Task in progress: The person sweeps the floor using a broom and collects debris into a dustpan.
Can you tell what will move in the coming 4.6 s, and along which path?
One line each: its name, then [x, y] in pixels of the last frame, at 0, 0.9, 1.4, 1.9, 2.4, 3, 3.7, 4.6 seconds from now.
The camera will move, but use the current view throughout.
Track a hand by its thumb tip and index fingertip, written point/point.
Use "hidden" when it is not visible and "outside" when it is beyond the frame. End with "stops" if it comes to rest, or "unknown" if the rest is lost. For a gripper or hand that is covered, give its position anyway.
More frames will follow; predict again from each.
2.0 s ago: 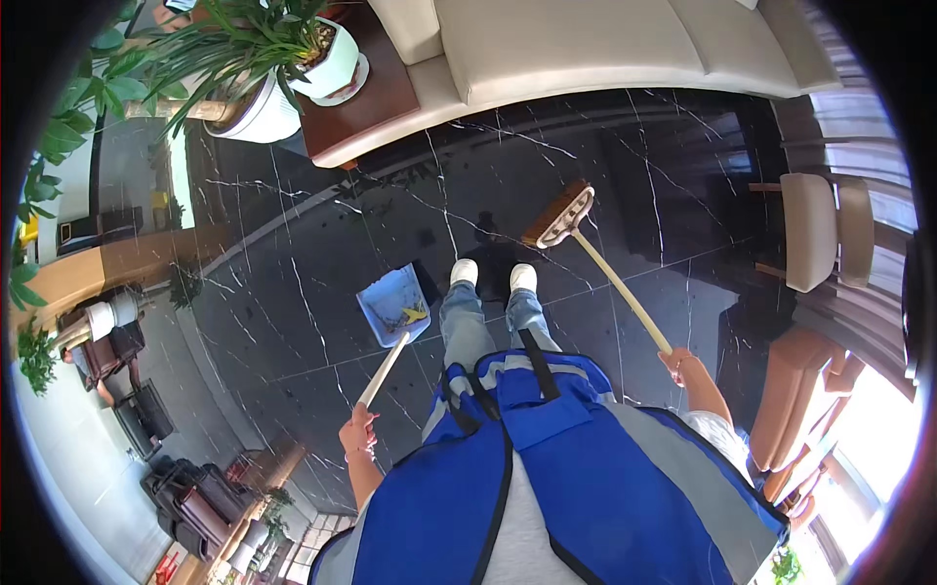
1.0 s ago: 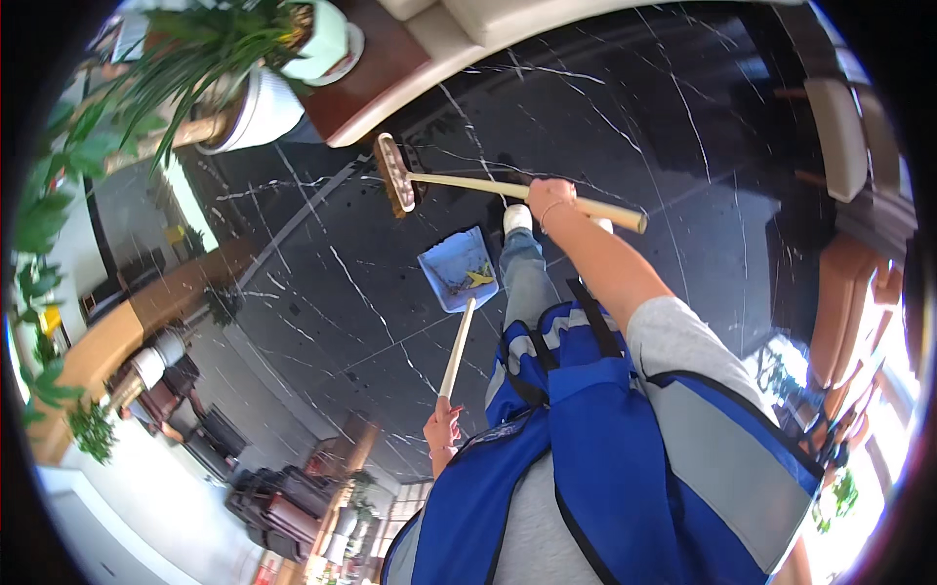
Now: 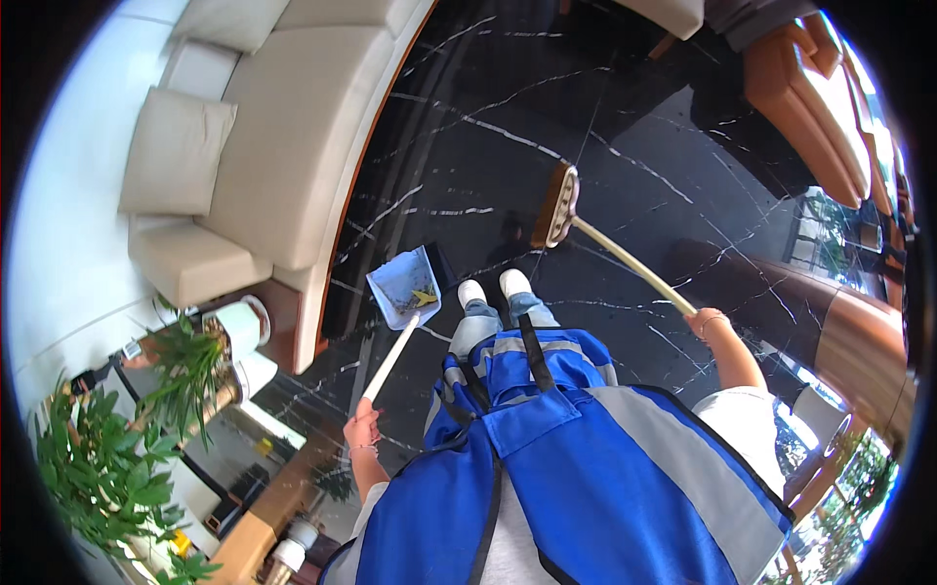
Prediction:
broom with brown bristles and pale handle: [577, 222] [521, 105] [506, 26] [545, 191] [560, 248] [493, 188] [621, 271] [657, 253]
blue long-handled dustpan: [406, 290] [413, 117] [419, 135] [420, 162] [441, 206] [426, 248] [500, 260] [519, 270]
left hand: [376, 412]/[372, 416] [340, 211]/[334, 215] [304, 212]/[303, 214] [319, 239]/[313, 240] [326, 268]/[319, 269] [321, 333]/[319, 333] [394, 358]/[391, 362] [459, 322]/[451, 324]
right hand: [687, 317]/[699, 330] [614, 255]/[621, 271] [497, 120]/[510, 129] [561, 383]/[567, 405] [577, 428]/[580, 432] [580, 299]/[589, 312] [663, 417]/[661, 437] [647, 387]/[652, 380]

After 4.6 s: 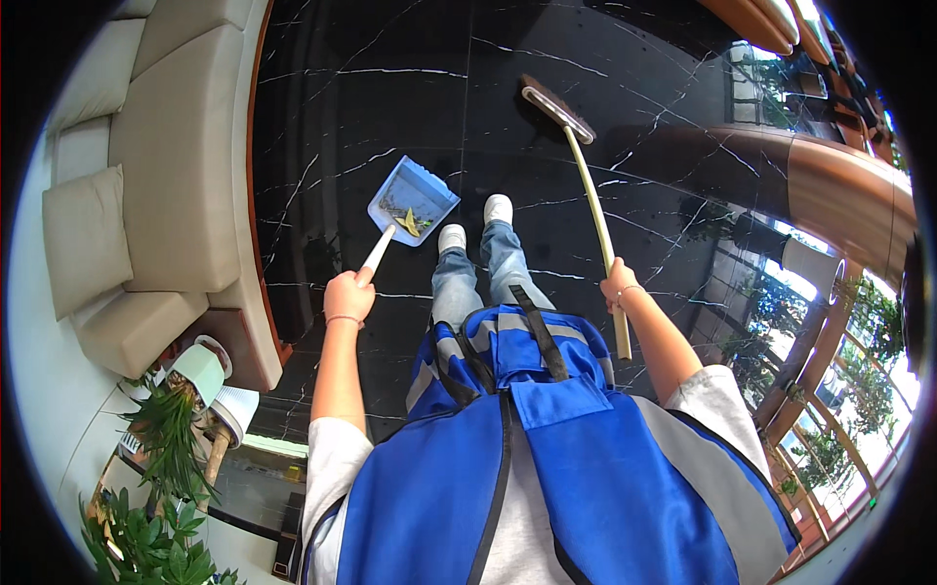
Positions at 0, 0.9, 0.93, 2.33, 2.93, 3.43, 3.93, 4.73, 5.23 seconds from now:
broom with brown bristles and pale handle: [570, 133] [510, 178] [516, 172] [567, 279] [556, 357] [453, 412] [359, 466] [292, 469] [265, 447]
blue long-handled dustpan: [413, 203] [398, 233] [397, 236] [403, 335] [418, 460] [427, 492] [398, 499] [341, 501] [312, 486]
left hand: [369, 284]/[362, 289] [362, 316]/[354, 313] [362, 318]/[354, 316] [430, 414]/[435, 417] [462, 481]/[467, 480] [463, 501]/[463, 498] [445, 519]/[450, 517] [375, 537]/[381, 537] [346, 536]/[352, 536]
right hand: [610, 283]/[614, 273] [613, 343]/[613, 323] [608, 334]/[608, 317] [636, 387]/[641, 378] [539, 371]/[549, 371] [534, 408]/[538, 405] [420, 448]/[421, 441] [338, 461]/[344, 459] [319, 446]/[317, 439]

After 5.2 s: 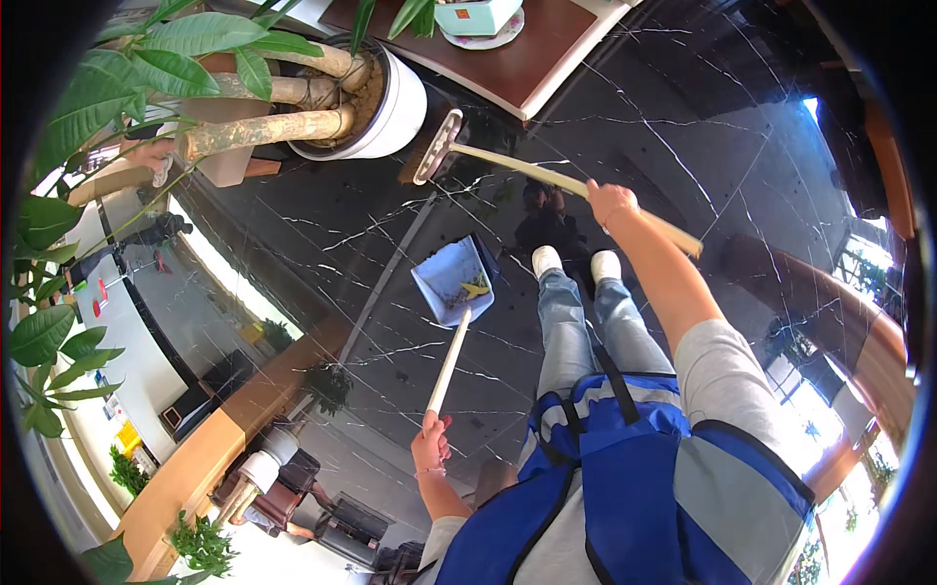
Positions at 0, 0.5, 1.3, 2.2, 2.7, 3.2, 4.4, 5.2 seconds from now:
broom with brown bristles and pale handle: [457, 148] [618, 250] [573, 308] [518, 369] [512, 382] [341, 322] [500, 329] [530, 414]
blue long-handled dustpan: [454, 282] [485, 301] [475, 369] [403, 427] [387, 439] [323, 396] [334, 390] [425, 357]
left hand: [440, 421]/[448, 426] [457, 428]/[463, 436] [455, 441]/[460, 443] [418, 452]/[423, 453] [398, 474]/[403, 478] [354, 457]/[358, 461] [338, 451]/[342, 455] [348, 380]/[355, 378]
right hand: [596, 204]/[599, 193] [709, 387]/[715, 383] [678, 408]/[682, 411] [624, 445]/[630, 450] [611, 469]/[622, 474] [447, 403]/[460, 413] [586, 461]/[602, 461] [571, 489]/[580, 484]

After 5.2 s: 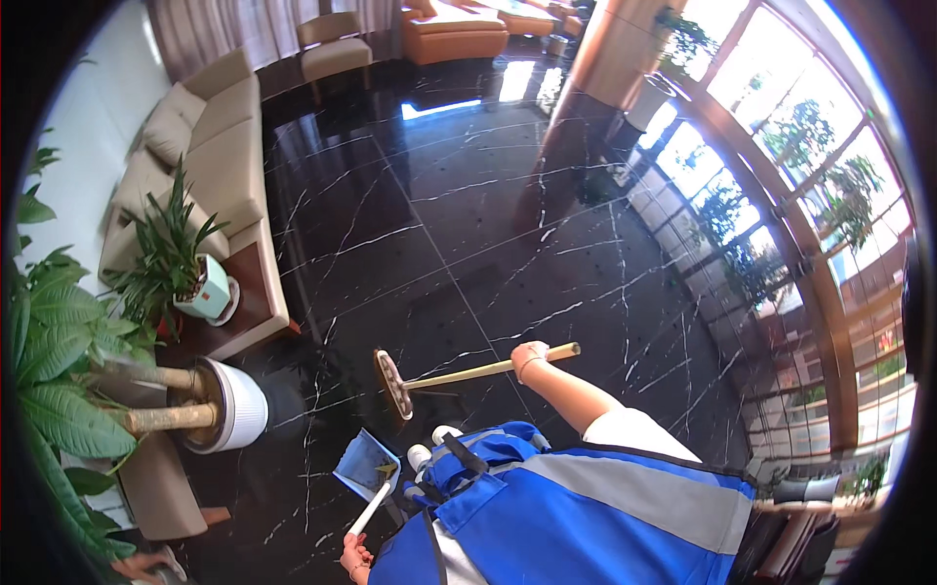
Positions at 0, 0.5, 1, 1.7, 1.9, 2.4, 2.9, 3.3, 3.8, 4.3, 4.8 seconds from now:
broom with brown bristles and pale handle: [413, 385] [388, 393] [322, 382] [476, 329] [495, 322] [431, 284] [314, 236] [382, 263] [514, 306] [471, 247] [415, 202]
blue long-handled dustpan: [367, 467] [365, 473] [363, 457] [380, 414] [375, 393] [349, 359] [339, 343] [346, 343] [375, 345] [381, 313] [377, 283]
left hand: [349, 535]/[354, 532] [356, 529]/[366, 534] [373, 539]/[376, 541] [376, 507]/[376, 512] [364, 490]/[365, 496] [332, 444]/[330, 450] [318, 427]/[311, 432] [321, 425]/[317, 429] [346, 414]/[344, 417] [334, 381]/[332, 385] [324, 341]/[317, 345]
right hand: [526, 374]/[527, 366] [476, 369]/[479, 363] [421, 354]/[416, 345] [623, 356]/[629, 353] [639, 365]/[646, 364] [555, 334]/[567, 339] [377, 275]/[388, 274] [486, 320]/[499, 319] [601, 396]/[612, 404] [546, 327]/[560, 339] [468, 268]/[478, 278]

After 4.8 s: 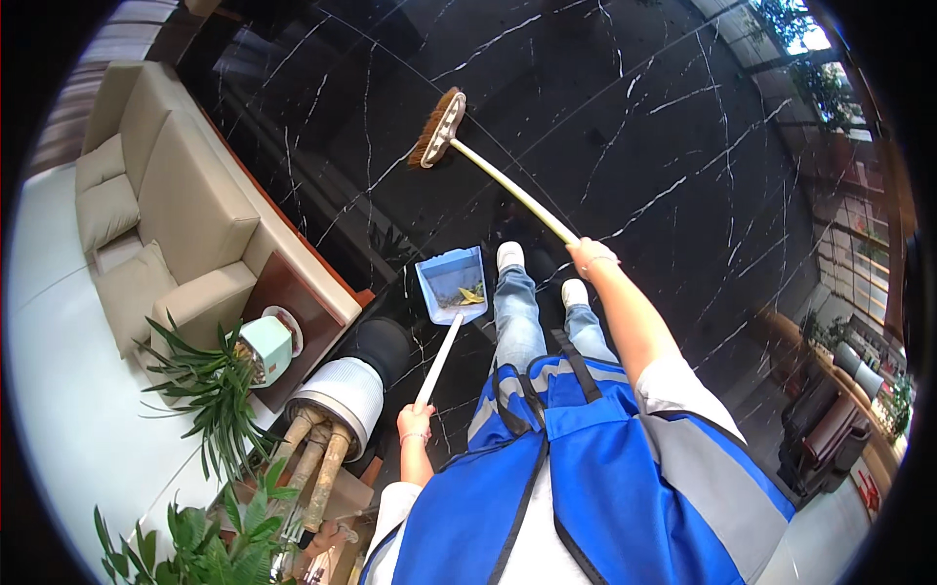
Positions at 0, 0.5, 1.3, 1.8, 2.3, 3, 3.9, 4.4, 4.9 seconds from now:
broom with brown bristles and pale handle: [455, 143] [580, 228] [685, 252] [697, 244] [662, 225] [544, 279] [554, 285] [564, 322] [597, 282]
blue long-handled dustpan: [452, 285] [457, 286] [528, 316] [551, 300] [513, 290] [496, 298] [496, 313] [493, 327] [484, 375]
left hand: [432, 408]/[427, 412] [430, 394]/[423, 397] [486, 415]/[473, 418] [494, 377]/[482, 376] [484, 367]/[477, 352] [494, 345]/[489, 337] [485, 374]/[476, 362] [488, 389]/[483, 386] [528, 416]/[529, 418]
right hand: [571, 248]/[586, 251] [655, 384]/[665, 396] [735, 386]/[742, 389] [746, 343]/[750, 349] [724, 313]/[724, 314] [636, 340]/[639, 329] [642, 337]/[644, 330] [660, 366]/[664, 352] [711, 297]/[715, 291]

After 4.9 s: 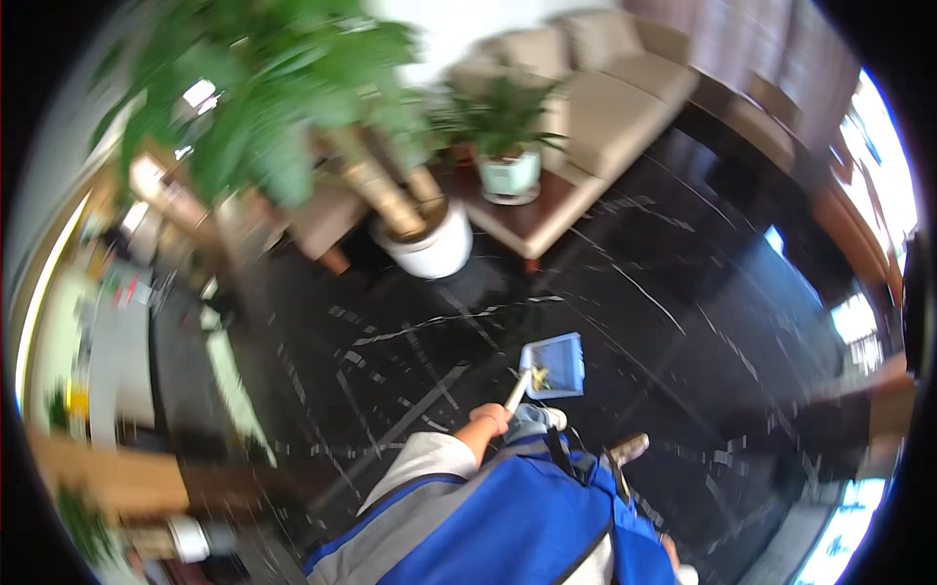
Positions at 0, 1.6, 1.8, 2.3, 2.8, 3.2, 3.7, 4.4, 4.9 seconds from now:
broom with brown bristles and pale handle: [625, 452] [626, 561] [639, 583] outside outside [748, 551] outside outside outside
blue long-handled dustpan: [553, 367] [545, 503] [573, 521] [654, 552] [682, 547] [687, 528] [701, 532] outside outside
left hand: [510, 415]/[498, 419] [490, 509]/[480, 515] [525, 518]/[515, 526] [590, 551]/[583, 557] [629, 541]/[625, 542] [652, 520]/[642, 523] [670, 523]/[667, 524] [669, 570]/[667, 567] [651, 578]/[649, 572]
right hand: [639, 546]/[642, 549] outside outside outside outside outside outside outside outside

